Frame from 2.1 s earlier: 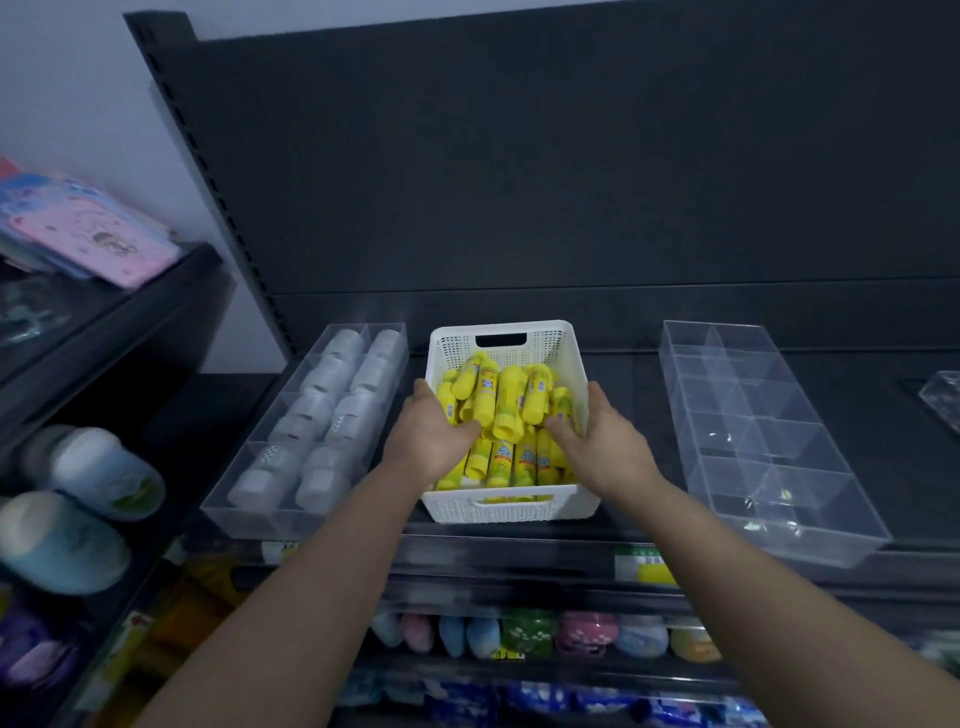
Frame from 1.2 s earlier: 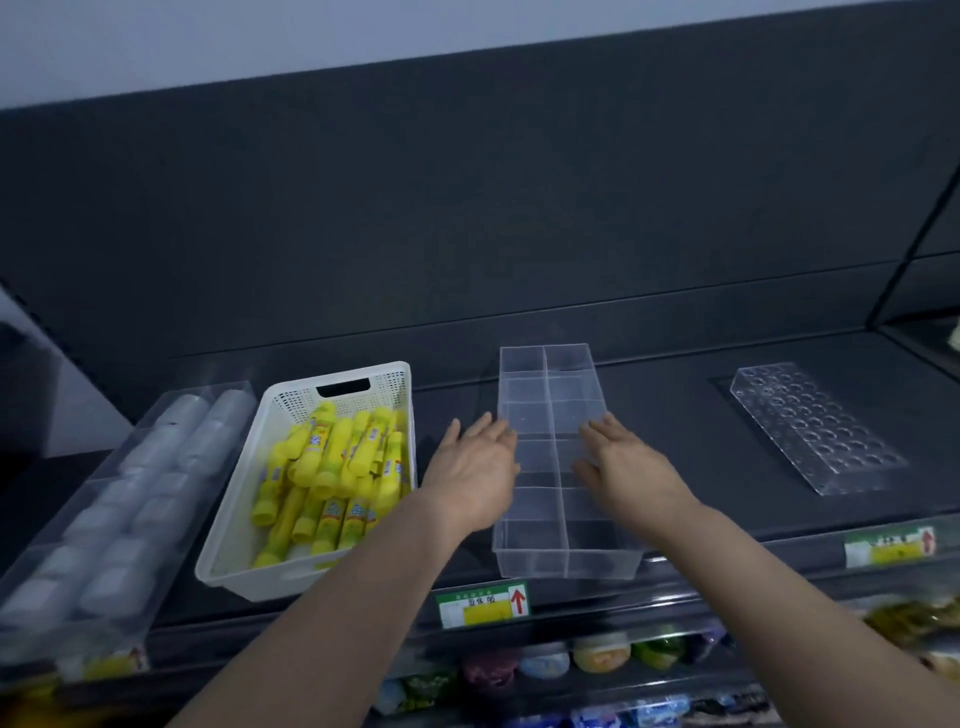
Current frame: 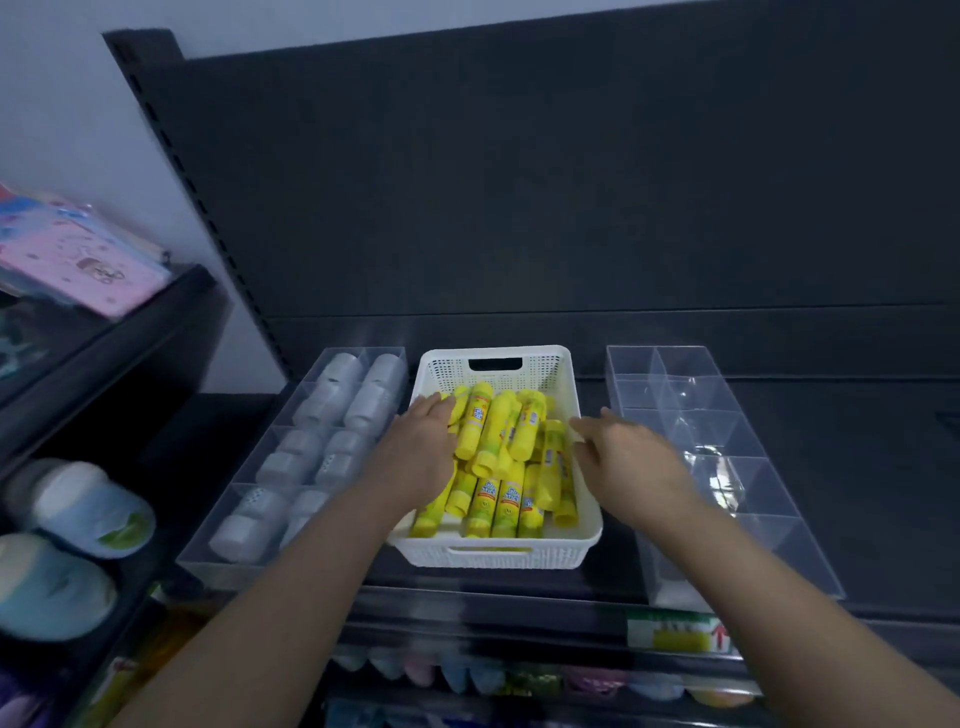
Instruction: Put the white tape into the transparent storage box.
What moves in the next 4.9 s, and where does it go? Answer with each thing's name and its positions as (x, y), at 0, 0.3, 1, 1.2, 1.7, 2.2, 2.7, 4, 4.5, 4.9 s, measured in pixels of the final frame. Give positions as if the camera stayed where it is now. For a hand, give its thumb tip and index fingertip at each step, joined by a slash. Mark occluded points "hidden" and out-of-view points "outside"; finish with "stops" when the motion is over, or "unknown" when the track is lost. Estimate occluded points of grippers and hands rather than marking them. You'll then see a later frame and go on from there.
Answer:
yellow glue stick: hidden hidden (563, 387) (606, 383) (692, 334) (669, 330) (647, 353) stops
yellow glue stick: hidden hidden hidden hidden (610, 330) (620, 359) stops
yellow glue stick: hidden hidden hidden hidden hidden hidden hidden hidden (471, 395) (527, 347)
left hand: (451, 430)/(450, 389) (452, 408)/(458, 378) (501, 409)/(500, 396) (526, 409)/(514, 389) (619, 307)/(615, 279) (630, 341)/(624, 323) (584, 335)/(589, 330) (512, 403)/(488, 380) (467, 378)/(445, 361) (528, 331)/(520, 305)
right hand: (582, 437)/(571, 432) (524, 455)/(497, 427) (567, 369)/(568, 343) (624, 350)/(622, 328) (710, 303)/(706, 284) (687, 302)/(683, 282) (658, 333)/(650, 318) (572, 428)/(550, 415) (534, 454)/(506, 440) (591, 354)/(598, 325)

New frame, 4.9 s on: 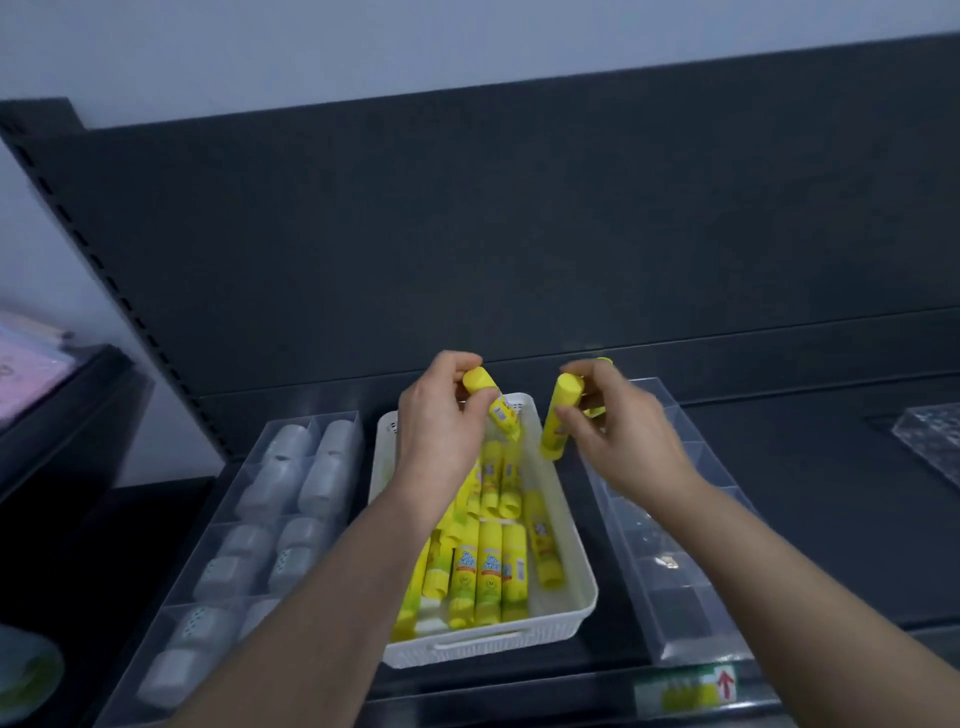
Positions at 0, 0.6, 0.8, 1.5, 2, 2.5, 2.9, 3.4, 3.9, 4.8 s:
yellow glue stick: (492, 402) (640, 372) (634, 389) stops
yellow glue stick: (559, 416) (691, 357) (687, 361) (651, 389) (651, 381) stops
yellow glue stick: hidden hidden hidden hidden hidden hidden (409, 439) (408, 482) (553, 392) (593, 417)
yellow glue stick: hidden hidden hidden hidden hidden hidden hidden hidden (619, 388) (621, 416)
left hand: (492, 388)/(481, 362) (649, 352)/(641, 331) (649, 363)/(635, 346) (583, 382)/(590, 363) (499, 398)/(504, 383) (460, 490)/(425, 473) (401, 422)/(376, 413) (402, 437)/(393, 428) (546, 368)/(540, 348) (560, 389)/(564, 380)
right hand: (560, 405)/(562, 375) (704, 344)/(700, 314) (700, 345)/(698, 318) (668, 373)/(651, 351) (595, 396)/(585, 378) (516, 459)/(499, 445) (489, 452)/(473, 437) (441, 470)/(461, 442) (622, 369)/(620, 341) (630, 400)/(616, 380)

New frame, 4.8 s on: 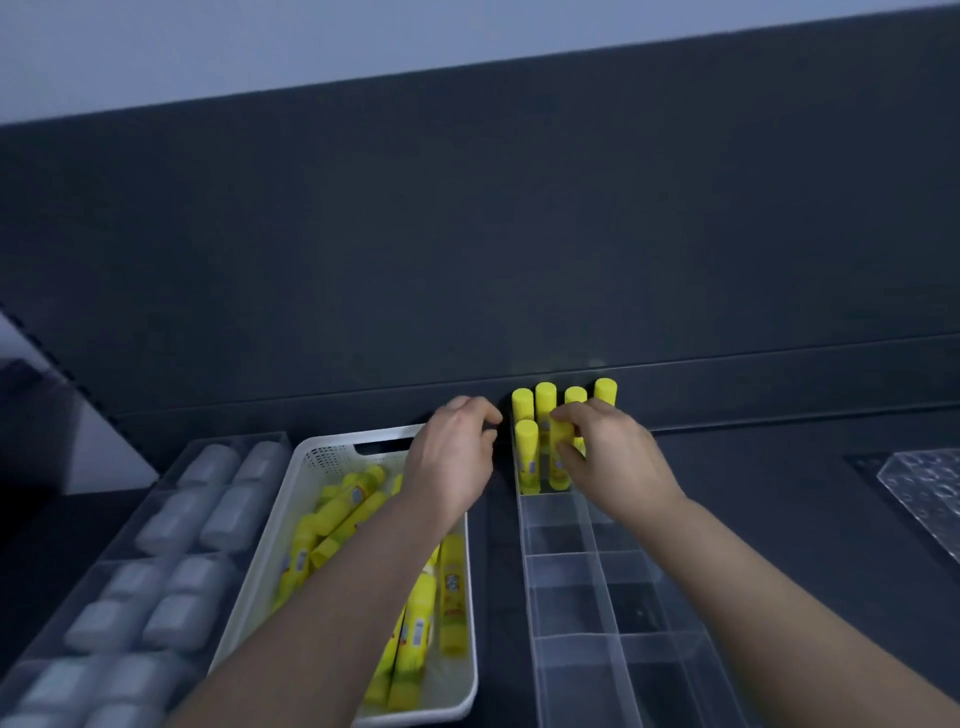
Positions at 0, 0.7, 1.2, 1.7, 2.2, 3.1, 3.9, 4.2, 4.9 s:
yellow glue stick: hidden hidden hidden (320, 449) (286, 479) (550, 424) (589, 449) stops
left hand: (487, 422)/(494, 411) (333, 467)/(342, 449) (343, 484)/(343, 473) (318, 448)/(285, 436) (282, 470)/(247, 441) (553, 411)/(545, 375) (574, 420)/(564, 390) (524, 417)/(520, 392) (357, 509)/(367, 491)
right hand: (563, 439)/(552, 413) (465, 482)/(449, 466) (459, 525)/(439, 511) (400, 491)/(382, 473) (323, 546)/(355, 493) (625, 427)/(635, 396) (627, 429)/(614, 398) (621, 433)/(613, 382) (445, 510)/(439, 495)

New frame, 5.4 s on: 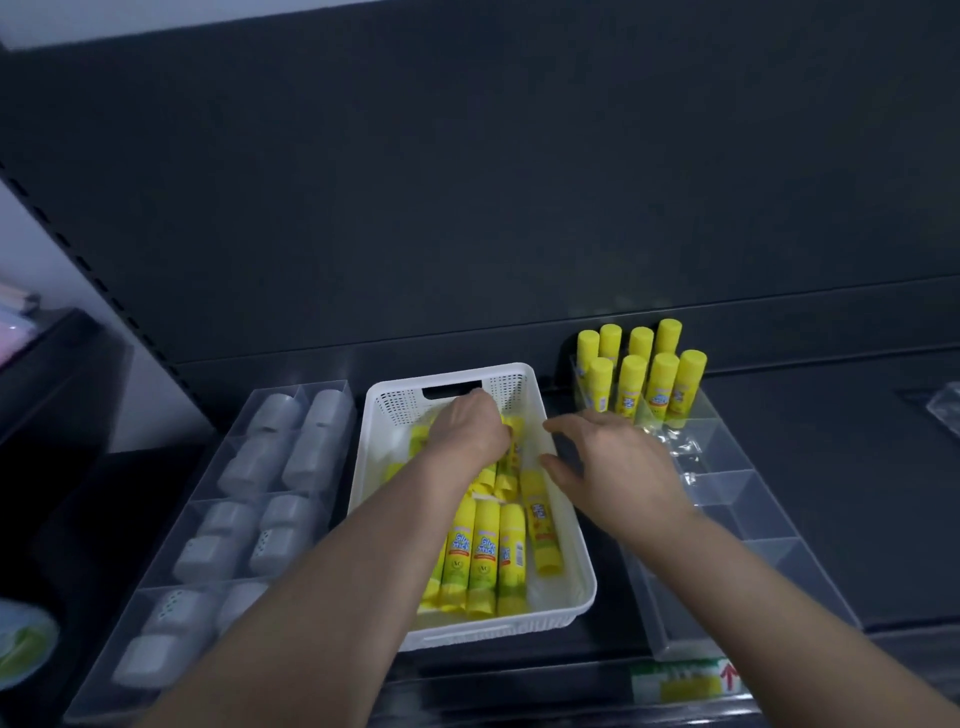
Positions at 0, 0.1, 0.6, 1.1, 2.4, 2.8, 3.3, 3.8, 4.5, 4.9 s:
yellow glue stick: hidden hidden (432, 402) (397, 424) (614, 438) stops
left hand: (499, 424)/(480, 411) (493, 426)/(475, 407) (435, 376)/(427, 389) (400, 389)/(391, 366) (619, 418)/(611, 369) (562, 396)/(563, 367) (417, 416)/(429, 405) (477, 444)/(461, 430) (377, 410)/(374, 367) (381, 404)/(376, 366)
right hand: (538, 445)/(539, 405) (536, 443)/(537, 406) (504, 418)/(485, 396) (445, 444)/(459, 410) (667, 408)/(656, 375) (659, 419)/(645, 375) (551, 439)/(534, 425) (545, 469)/(538, 465) (426, 442)/(446, 418) (447, 446)/(445, 400)

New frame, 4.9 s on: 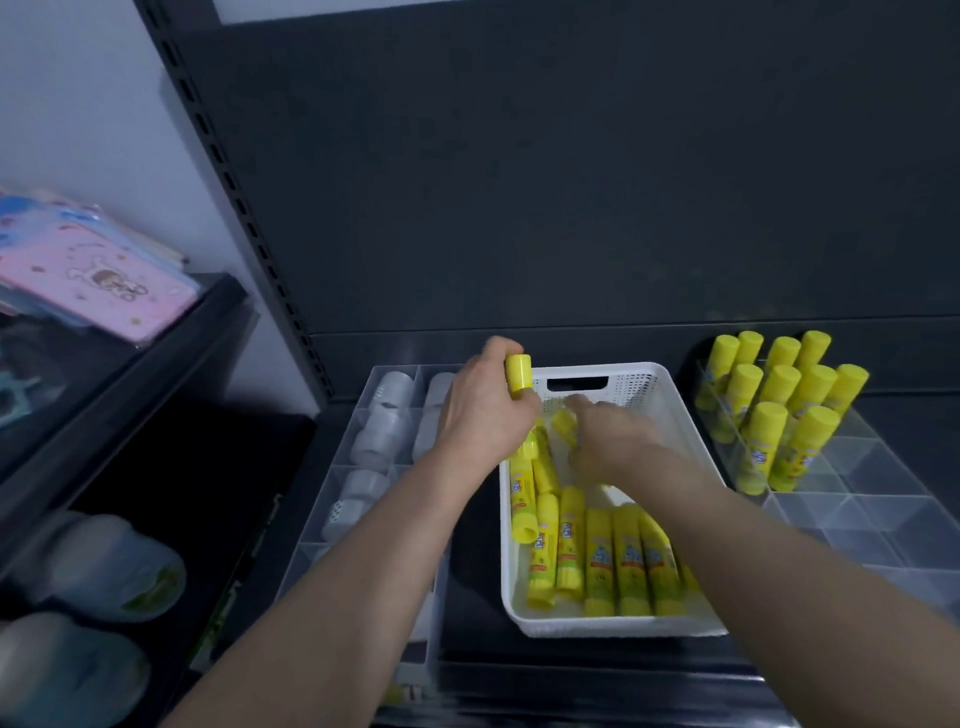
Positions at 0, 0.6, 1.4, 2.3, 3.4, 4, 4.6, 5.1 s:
yellow glue stick: (521, 399) (813, 421) (852, 440) stops
yellow glue stick: (567, 426) (925, 433) (926, 425) (884, 442) stops
yellow glue stick: hidden hidden hidden hidden (573, 425) (582, 430) (821, 468) (805, 512)
yellow glue stick: hidden hidden hidden hidden hidden (659, 487) (941, 469) (874, 490)
left hand: (529, 389)/(524, 351) (828, 379)/(811, 351) (876, 401)/(857, 359) (633, 434)/(634, 423) (590, 414)/(574, 368) (590, 423)/(583, 380) (845, 458)/(841, 410) (856, 494)/(832, 448)
right hand: (576, 439)/(570, 392) (932, 408)/outside (945, 410)/(940, 375) (794, 453)/(769, 436) (672, 484)/(650, 466) (648, 478)/(648, 426) (958, 454)/outside (885, 489)/(880, 441)

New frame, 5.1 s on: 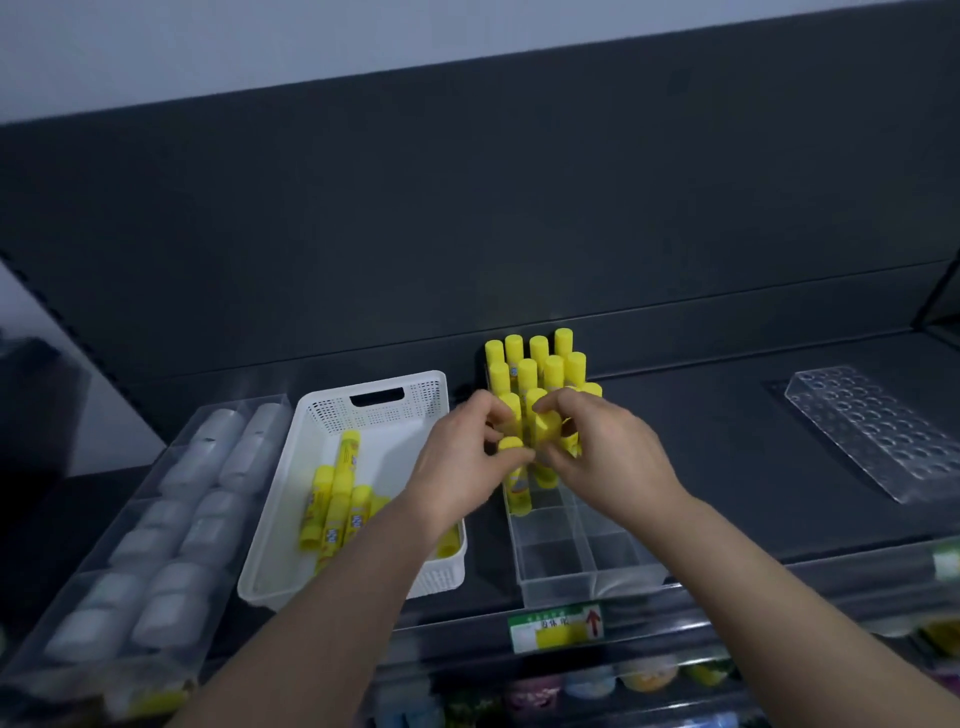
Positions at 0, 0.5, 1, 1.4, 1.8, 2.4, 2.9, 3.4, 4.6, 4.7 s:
yellow glue stick: hidden hidden (375, 535) (392, 537) (346, 457) (332, 454) (316, 434) (511, 398) (585, 471) hidden
yellow glue stick: (449, 533) (449, 533) (449, 533) (449, 533) (449, 533) (401, 505) (374, 463) (580, 402) (610, 466) hidden
left hand: (532, 452)/(513, 419) (434, 408)/(439, 399) (346, 480)/(360, 487) (408, 508)/(389, 502) (353, 433)/(348, 418) (345, 428)/(342, 408) (331, 403)/(331, 374) (529, 369)/(520, 343) (472, 396)/(479, 379) (422, 404)/(427, 388)
right hand: (541, 444)/(536, 407) (535, 449)/(526, 400) (446, 467)/(428, 452) (441, 484)/(431, 468) (431, 466)/(411, 452) (402, 516)/(413, 491) (359, 449)/(360, 405) (586, 355)/(592, 333) (567, 411)/(556, 381) (525, 421)/(511, 401)

